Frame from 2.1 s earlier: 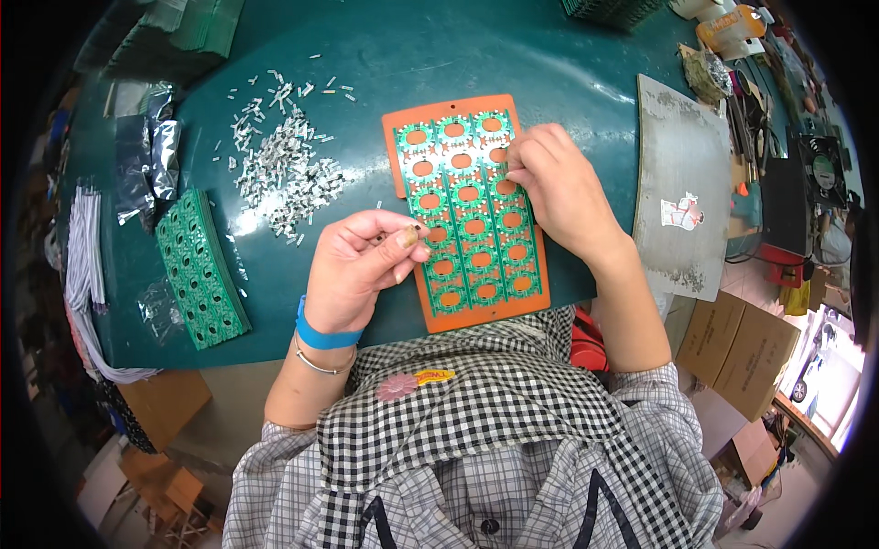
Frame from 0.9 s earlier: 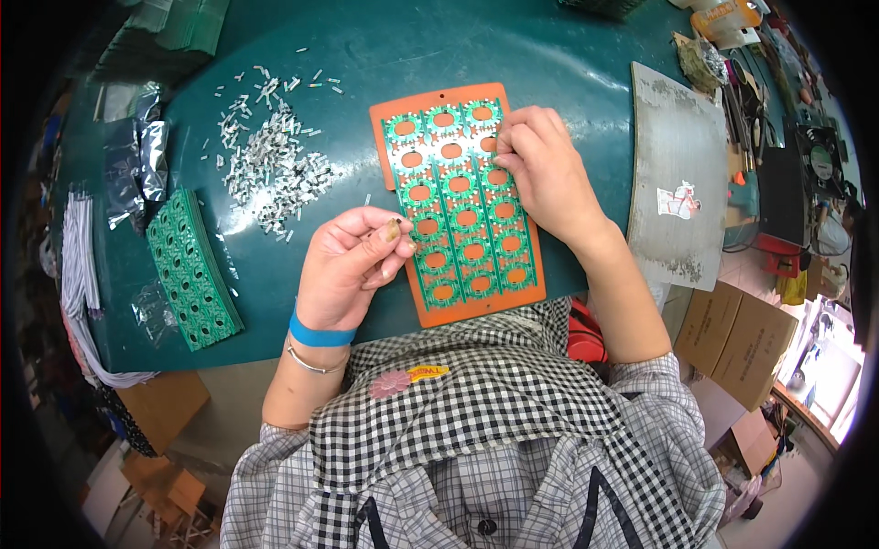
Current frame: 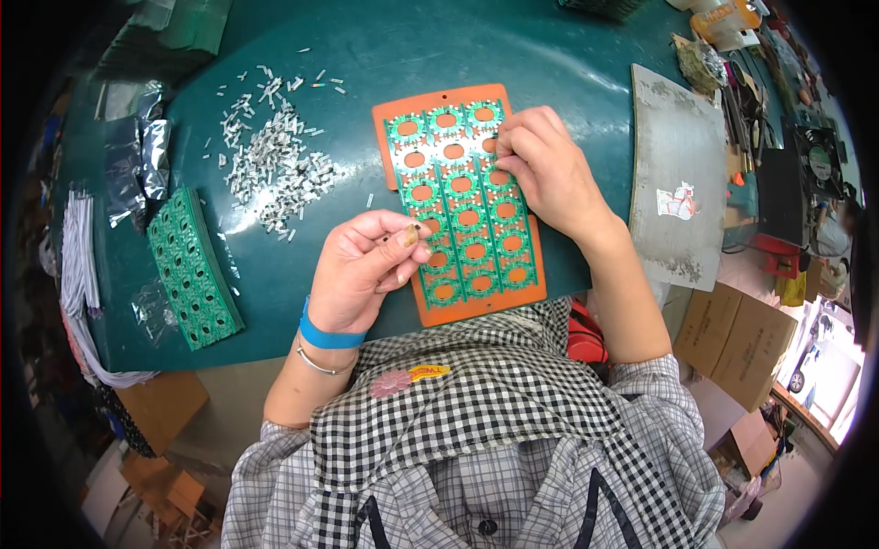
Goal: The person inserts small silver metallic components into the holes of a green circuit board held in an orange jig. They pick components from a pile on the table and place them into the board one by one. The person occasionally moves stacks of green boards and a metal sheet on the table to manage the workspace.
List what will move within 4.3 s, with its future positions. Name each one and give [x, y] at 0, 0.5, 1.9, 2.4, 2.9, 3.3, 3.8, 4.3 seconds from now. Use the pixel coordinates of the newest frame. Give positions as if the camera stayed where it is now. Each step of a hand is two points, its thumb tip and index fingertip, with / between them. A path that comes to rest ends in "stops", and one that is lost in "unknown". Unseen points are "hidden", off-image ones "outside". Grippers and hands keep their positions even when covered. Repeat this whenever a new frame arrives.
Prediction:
handful of small silver components: [383, 242] hidden [383, 254] [382, 245] [380, 241] [379, 238] [363, 231] [378, 265]
left hand: [404, 230]/[419, 230] [445, 250]/[456, 240] [374, 228]/[383, 225] [403, 241]/[411, 237] [449, 262]/[454, 253] [395, 229]/[411, 193] [354, 222]/[371, 183] [375, 229]/[397, 206]
right hand: [503, 163]/[506, 151] [472, 247]/[479, 227] [520, 197]/[526, 188] [513, 211]/[512, 193] [477, 256]/[486, 242] [523, 225]/[532, 223] [529, 228]/[538, 224] [519, 236]/[523, 225]

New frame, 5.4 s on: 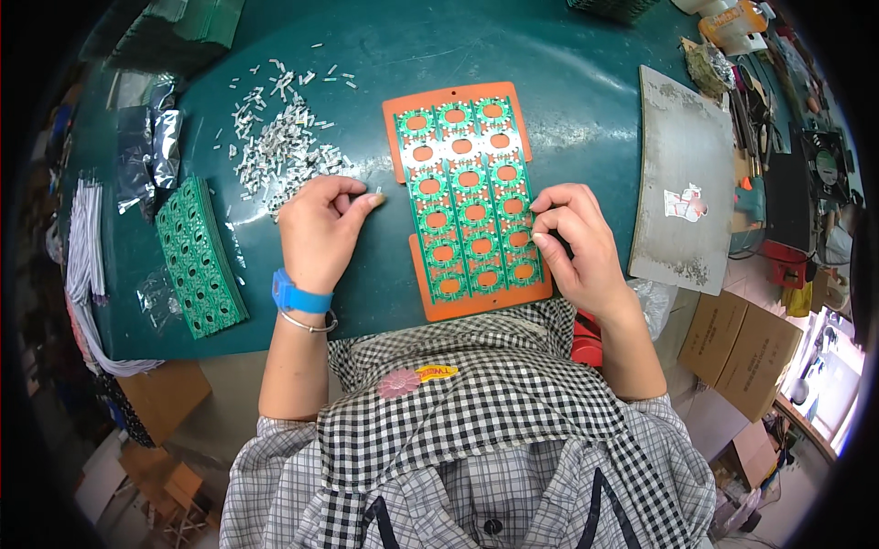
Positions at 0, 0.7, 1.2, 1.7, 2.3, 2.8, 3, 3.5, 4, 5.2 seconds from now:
orange jig with green circuit board: [471, 198] [471, 198] [471, 198] [471, 198] [471, 198] [463, 193] [490, 202] [567, 129] [509, 159] [509, 159]
left hand: [365, 196]/[355, 192] [361, 202]/[355, 203] [330, 202]/[339, 201] [349, 218]/[366, 211] [430, 286]/[448, 284] [487, 342]/[502, 339] [480, 340]/[496, 337] [430, 256]/[436, 253] [464, 243]/[470, 222] [457, 155]/[466, 139]
right hand: [538, 233]/[544, 231] [539, 245]/[547, 242] [534, 254]/[544, 249] [533, 254]/[543, 249] [526, 262]/[530, 253] [485, 68]/[489, 68] [532, 86]/[536, 108] [634, 207]/[615, 203] [567, 208]/[558, 186] [488, 166]/[496, 153]

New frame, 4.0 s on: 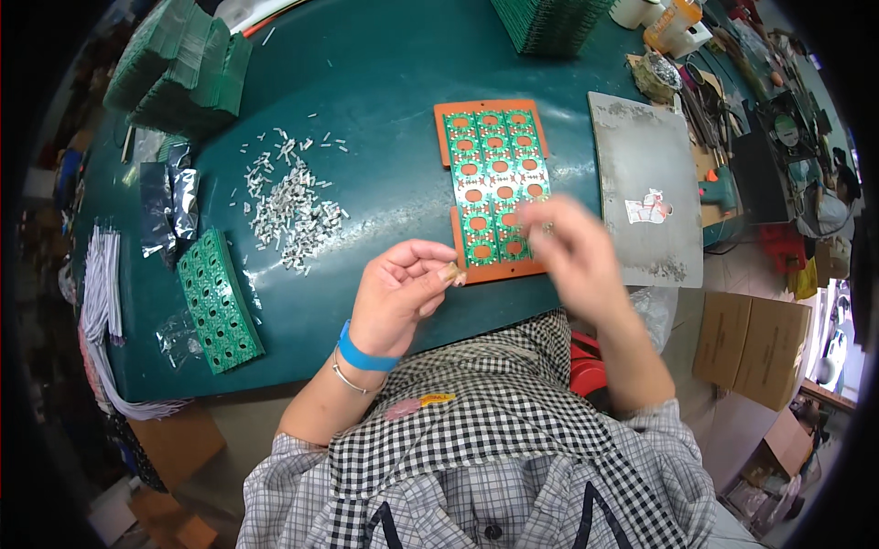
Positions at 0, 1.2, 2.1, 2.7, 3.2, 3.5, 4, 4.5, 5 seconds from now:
left hand: [445, 270]/[449, 252] [432, 198]/[439, 184] [385, 182]/[397, 164] [385, 185]/[401, 173] [390, 183]/[401, 179] [388, 181]/[397, 184] [396, 184]/[407, 184] [424, 201]/[438, 203] [372, 197]/[384, 180]
right hand: [531, 230]/[521, 213] [456, 203]/[460, 191] [450, 145]/[454, 142] [448, 145]/[454, 141] [445, 146]/[448, 139] [444, 144]/[449, 138] [443, 153]/[443, 144] [442, 198]/[440, 187] [461, 166]/[465, 160]

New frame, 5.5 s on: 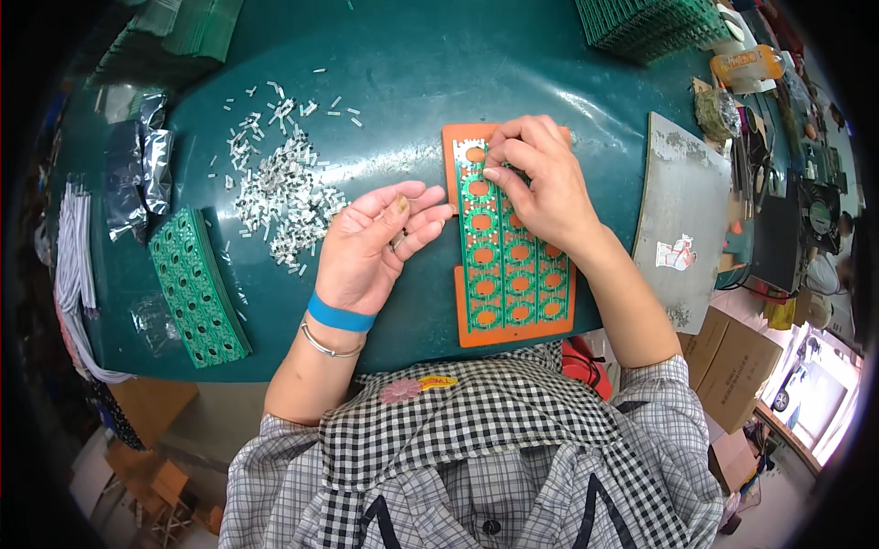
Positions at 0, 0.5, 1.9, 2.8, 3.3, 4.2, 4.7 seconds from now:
handful of small silver components: [398, 236] hidden [399, 239] hidden hidden [377, 230] [401, 242]
left hand: [400, 204]/[418, 182] [428, 223]/[444, 198] [399, 200]/[419, 186] [440, 232]/[444, 216] [442, 234]/[445, 203] [386, 196]/[390, 159] [393, 206]/[414, 175]
right hand: [496, 169]/[500, 160] [488, 181]/[487, 165] [493, 205]/[493, 195] [466, 243]/[476, 235] [488, 235]/[496, 230] [498, 240]/[507, 232] [493, 254]/[496, 243]

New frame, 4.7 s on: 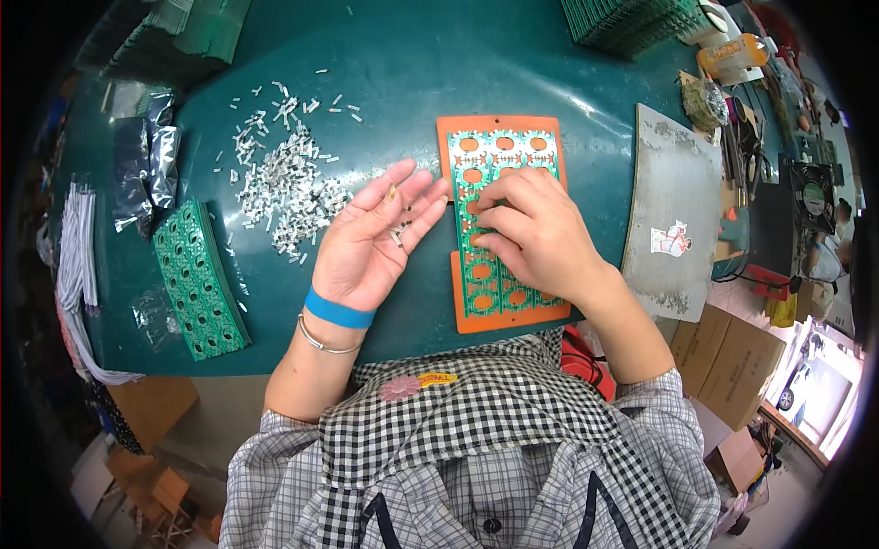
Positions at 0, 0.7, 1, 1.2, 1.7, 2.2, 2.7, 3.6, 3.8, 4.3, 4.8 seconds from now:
handful of small silver components: [398, 228] [377, 213] [382, 221] [380, 235] [390, 248] hidden hidden [371, 249] [371, 260] [376, 256] [380, 246]
left hand: [391, 192]/[410, 164] [376, 217]/[378, 165] [371, 208]/[386, 183] [365, 208]/[384, 185] [384, 223]/[403, 202] [418, 238]/[433, 201] [434, 247]/[445, 241] [355, 215]/[376, 199] [358, 220]/[374, 219] [375, 228]/[394, 201] [428, 257]/[439, 230]
right hand: [488, 239]/[490, 227] [498, 245]/[508, 238] [498, 256]/[505, 250] [498, 256]/[505, 249] [490, 264]/[493, 258] [449, 255]/[451, 241] [463, 257]/[469, 249] [499, 288]/[505, 282] [499, 289]/[505, 283] [493, 292]/[495, 283] [492, 296]/[490, 284]

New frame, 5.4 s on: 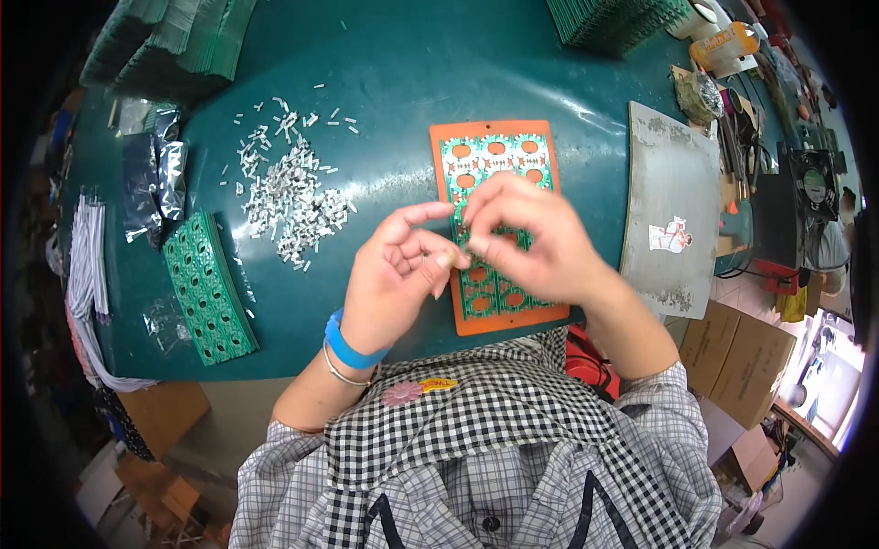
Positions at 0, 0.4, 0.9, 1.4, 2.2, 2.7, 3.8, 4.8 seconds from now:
handful of small silver components: [384, 241] [387, 233] [396, 235] [397, 239] [399, 245] [402, 252] hidden [335, 218]
left hand: [444, 253]/[443, 207] [384, 212]/[394, 184] [392, 208]/[408, 195] [435, 228]/[433, 186] [399, 223]/[407, 190] [408, 228]/[414, 193] [439, 225]/[459, 198] [334, 214]/[333, 178]
right hand: [479, 244]/[484, 239] [516, 132]/[520, 132] [511, 137]/[516, 134] [480, 193]/[487, 182] [518, 166]/[523, 161] [521, 165]/[524, 159] [467, 238]/[473, 229] [525, 200]/[534, 195]

